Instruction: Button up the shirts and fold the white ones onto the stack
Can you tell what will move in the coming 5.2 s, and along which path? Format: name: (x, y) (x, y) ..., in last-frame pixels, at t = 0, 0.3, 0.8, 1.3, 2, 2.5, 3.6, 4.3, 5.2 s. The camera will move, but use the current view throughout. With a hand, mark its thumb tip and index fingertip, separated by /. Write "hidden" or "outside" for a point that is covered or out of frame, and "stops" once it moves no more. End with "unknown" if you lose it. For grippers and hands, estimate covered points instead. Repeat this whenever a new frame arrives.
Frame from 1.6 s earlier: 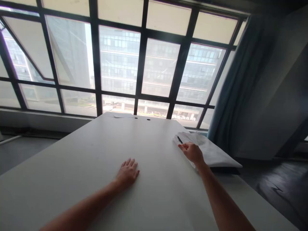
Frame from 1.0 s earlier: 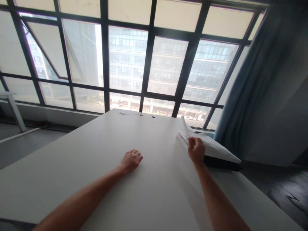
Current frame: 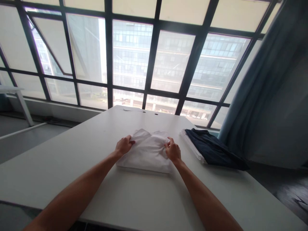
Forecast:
white long-sleeved shirt: (146, 152) (150, 142) (144, 183) (140, 180) (145, 181) (143, 179) (148, 185) (148, 186) (143, 189)
left hand: (135, 142)/(133, 143) (125, 131)/(130, 134) (146, 164)/(145, 159) (120, 149)/(120, 145) (138, 150)/(135, 151) unknown
right hand: (166, 145)/(167, 139) (180, 134)/(176, 132) (148, 175)/(145, 158) (161, 161)/(160, 159) (197, 133)/(197, 135) (148, 156)/(151, 157) (153, 160)/(151, 164) (162, 164)/(164, 167) (149, 157)/(152, 168)

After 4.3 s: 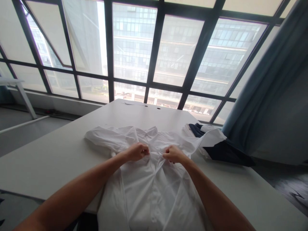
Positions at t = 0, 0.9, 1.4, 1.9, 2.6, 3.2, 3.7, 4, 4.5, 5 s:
white long-sleeved shirt: (152, 180) (146, 182) (146, 178) (146, 180) (150, 180) (147, 189) stops
left hand: (148, 154)/(148, 157) (137, 141)/(132, 142) (141, 134)/(140, 141) (139, 130)/(138, 134) (145, 136)/(144, 128) (145, 144)/(144, 145) (148, 149)/(149, 151) (151, 150)/(152, 151) (149, 146)/(148, 148) (150, 153)/(149, 156)
right hand: (166, 158)/(168, 161) (153, 151)/(155, 162) (157, 141)/(160, 144) (162, 139)/(162, 142) (165, 138)/(165, 131) (152, 156)/(148, 147) (153, 153)/(151, 151) (152, 150)/(152, 149) (151, 150)/(153, 152) (152, 152)/(149, 150)

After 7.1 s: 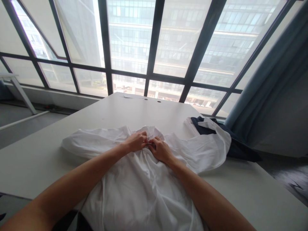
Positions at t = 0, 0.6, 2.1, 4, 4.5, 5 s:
white long-sleeved shirt: (142, 178) (141, 181) (138, 181) hidden (88, 126) (91, 126)
navy collared shirt: (236, 148) (236, 148) (236, 148) (236, 148) (226, 137) (220, 131)
right hand: (149, 145)/(149, 144) (149, 142)/(150, 145) (153, 143)/(153, 151) (168, 146)/(168, 142) (207, 139)/(213, 138) (205, 121)/(202, 120)

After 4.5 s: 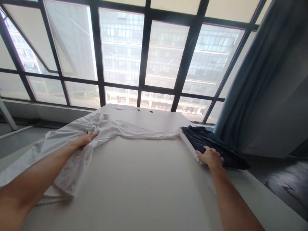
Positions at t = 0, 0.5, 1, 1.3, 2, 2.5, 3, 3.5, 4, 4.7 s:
white long-sleeved shirt: (72, 144) (76, 144) (61, 156) stops
navy collared shirt: (214, 146) (203, 144) (157, 173) (152, 171) (130, 194) (128, 208) (126, 207) (130, 205) (127, 210) (124, 216)
left hand: (97, 142)/(98, 134) (104, 136)/(103, 130) (139, 166)/(141, 158) (131, 155)/(133, 152) (87, 182)/(98, 172) (135, 175)/(140, 164) (104, 140)/(107, 135) (127, 169)/(122, 172) (126, 155)/(122, 150) (128, 154)/(133, 150)
right hand: (197, 149)/(203, 147) (191, 134)/(189, 132) (167, 146)/(168, 146) (162, 154)/(163, 152) (173, 145)/(169, 141) (170, 144)/(174, 143) (173, 148)/(171, 146) (187, 165)/(184, 167) (147, 161)/(147, 162) (154, 148)/(154, 146)

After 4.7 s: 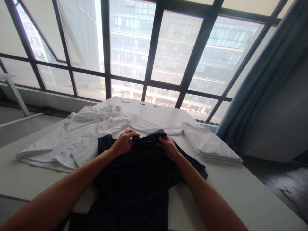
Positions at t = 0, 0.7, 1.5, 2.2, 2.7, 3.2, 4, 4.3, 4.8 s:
left hand: (135, 140)/(140, 137) (137, 137)/(129, 137) (136, 134)/(130, 140) (131, 135)/(126, 137) (140, 141)/(141, 134) (144, 146)/(145, 146) stops
right hand: (159, 137)/(159, 135) (158, 138)/(164, 141) (152, 143)/(156, 144) (158, 138)/(159, 134) (150, 143)/(149, 141) (147, 145)/(147, 144) (147, 147)/(144, 148) (144, 150)/(141, 149) (145, 147)/(143, 146)

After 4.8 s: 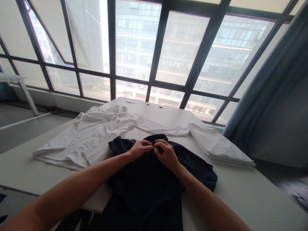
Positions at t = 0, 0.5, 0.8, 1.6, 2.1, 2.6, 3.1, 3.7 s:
left hand: (155, 147)/(153, 146) (155, 147)/(153, 148) (155, 148)/(156, 143) (152, 146)/(150, 148) (148, 136)/(146, 138) (147, 141)/(147, 142) (145, 147)/(145, 147) (152, 148)/(151, 148)
right hand: (155, 148)/(153, 147) (155, 150)/(153, 149) (158, 151)/(156, 148) (156, 148)/(154, 149) (155, 152)/(152, 151) (159, 145)/(158, 144) (151, 153)/(153, 154) (154, 145)/(157, 150)

